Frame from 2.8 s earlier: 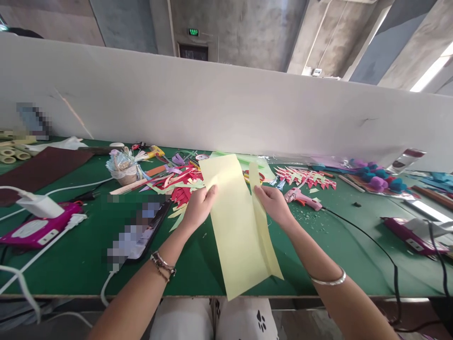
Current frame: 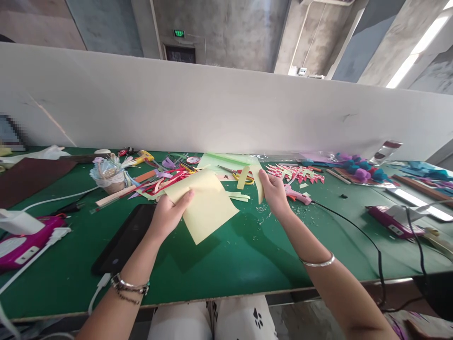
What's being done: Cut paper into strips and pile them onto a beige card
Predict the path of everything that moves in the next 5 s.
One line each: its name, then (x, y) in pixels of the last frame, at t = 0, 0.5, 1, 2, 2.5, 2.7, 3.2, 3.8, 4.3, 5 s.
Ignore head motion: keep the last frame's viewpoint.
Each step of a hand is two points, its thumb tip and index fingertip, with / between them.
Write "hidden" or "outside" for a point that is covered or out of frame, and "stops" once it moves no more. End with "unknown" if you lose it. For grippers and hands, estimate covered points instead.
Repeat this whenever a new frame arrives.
pale yellow paper sheet: (204, 200) (204, 145) (191, 186) stops
long pale yellow paper strip: (255, 171) (255, 194) (250, 233) (235, 260) (231, 259) (231, 260) (232, 260) (234, 259) stops
left hand: (196, 192)/(194, 194) (204, 144)/(204, 153) (246, 255)/(249, 226) (218, 267)/(219, 274) (211, 260)/(203, 271) (210, 259)/(201, 273) (192, 263)/(194, 269) (242, 297)/(237, 265) (210, 296)/(214, 268) (204, 296)/(211, 266)
right hand: (260, 170)/(265, 187) (262, 194)/(257, 196) (260, 233)/(256, 233) (245, 262)/(242, 268) (239, 254)/(245, 262) (238, 254)/(246, 261) (237, 254)/(247, 260) (237, 255)/(246, 259) (248, 256)/(253, 260) (264, 246)/(270, 253)

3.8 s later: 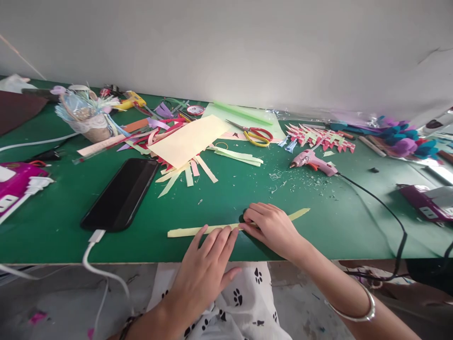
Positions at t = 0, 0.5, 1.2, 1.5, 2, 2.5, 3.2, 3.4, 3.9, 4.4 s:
long pale yellow paper strip: (238, 227) (240, 227) (240, 225) (239, 225) (238, 225) (240, 225) (242, 229) (240, 228) (231, 232) (251, 212)
left hand: (244, 265)/(240, 232) (209, 259)/(214, 234) (203, 257)/(212, 232) (201, 254)/(211, 231) (202, 254)/(211, 232) (209, 259)/(212, 230) (217, 268)/(215, 229) (208, 268)/(205, 230) (190, 253)/(184, 233) (224, 209)/(216, 183)
right hand: (241, 222)/(251, 227) (254, 225)/(258, 228) (274, 217)/(278, 223) (272, 217)/(280, 222) (283, 217)/(290, 223) (300, 215)/(303, 219) (261, 260)/(264, 221) (285, 259)/(290, 225) (254, 234)/(243, 229) (257, 211)/(251, 218)

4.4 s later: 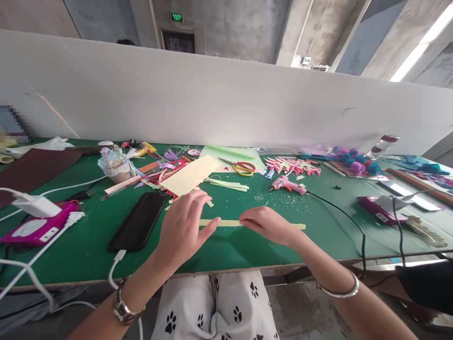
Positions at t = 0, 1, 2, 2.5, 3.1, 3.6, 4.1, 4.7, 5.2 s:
long pale yellow paper strip: (239, 223) (230, 218) (196, 222) (217, 214) (222, 218) (224, 222) (196, 222) (203, 220) (177, 225)
left hand: (219, 217)/(213, 202) (207, 218)/(201, 234) (225, 215)/(219, 220) (207, 210)/(203, 220) (207, 219)/(213, 204) (231, 224)/(216, 245) (208, 221)/(196, 242) (206, 218)/(197, 236) (215, 217)/(208, 229)
right hand: (242, 221)/(240, 228) (269, 214)/(272, 218) (232, 216)/(237, 225) (248, 210)/(249, 219) (257, 217)/(255, 223) (239, 224)/(242, 232) (275, 205)/(276, 213) (233, 222)/(232, 224) (226, 221)/(230, 231)

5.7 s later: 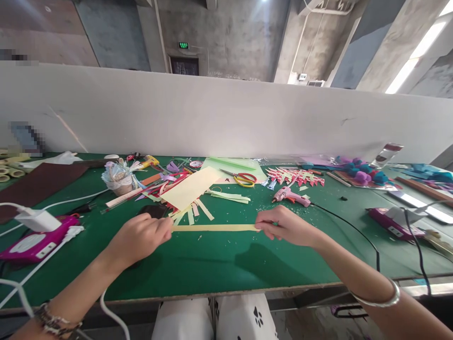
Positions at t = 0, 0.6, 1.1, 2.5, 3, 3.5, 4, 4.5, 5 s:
long pale yellow paper strip: (225, 228) (206, 236) (228, 241) (213, 234) (205, 239) (239, 203) (229, 231) (221, 236) (225, 236)
left hand: (164, 224)/(159, 237) (215, 235)/(217, 216) (226, 243)/(215, 263) (209, 232)/(207, 238) (207, 233)/(199, 246) (162, 216)/(163, 225) (226, 229)/(219, 239) (217, 234)/(211, 247) (223, 235)/(218, 244)
right hand: (258, 226)/(263, 236) (249, 233)/(247, 239) (234, 245)/(234, 251) (240, 232)/(243, 240) (237, 238)/(245, 249) (271, 217)/(276, 229) (249, 228)/(246, 234) (270, 225)/(268, 232) (242, 235)/(243, 238)

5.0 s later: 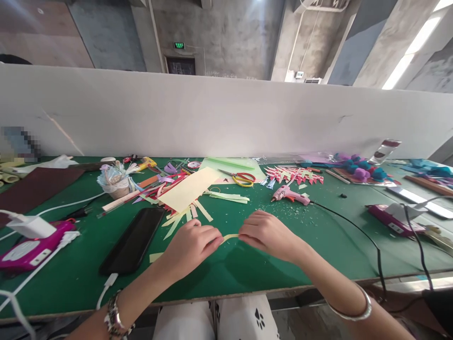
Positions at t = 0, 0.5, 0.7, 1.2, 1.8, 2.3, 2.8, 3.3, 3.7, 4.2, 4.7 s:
long pale yellow paper strip: (224, 238) (221, 238) (237, 227) (219, 221) (244, 240) (242, 243) (232, 257) (232, 265) (222, 272) (216, 274) (212, 273)
left hand: (222, 237)/(217, 247) (199, 233)/(195, 247) (161, 225)/(159, 237) (214, 208)/(217, 210) (241, 218)/(237, 227) (235, 220)/(233, 230) (231, 216)/(233, 232) (223, 203)/(227, 209) (222, 206)/(221, 215) (224, 204)/(222, 216) (223, 200)/(221, 215)
right hand: (241, 237)/(242, 240) (246, 237)/(250, 247) (268, 229)/(273, 240) (234, 233)/(236, 249) (224, 190)/(225, 194) (230, 192)/(225, 197) (231, 204)/(222, 204) (218, 219)/(222, 224) (223, 209)/(229, 218) (222, 204)/(225, 215) (222, 203)/(226, 214)

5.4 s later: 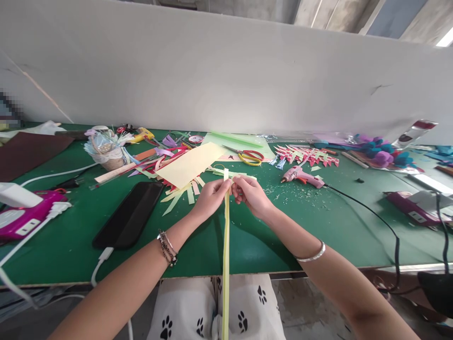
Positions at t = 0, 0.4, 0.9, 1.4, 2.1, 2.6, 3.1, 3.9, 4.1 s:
long pale yellow paper strip: (226, 247) (224, 241) (233, 234) (230, 224) (230, 213) (229, 201) (221, 195) (230, 190) (230, 190)
left hand: (229, 178)/(225, 195) (226, 176)/(224, 194) (230, 180)/(229, 198) (231, 180)/(229, 195) (231, 181)/(231, 198) (231, 179)/(230, 199) (220, 173)/(221, 193) (227, 176)/(227, 196) (230, 181)/(231, 197)

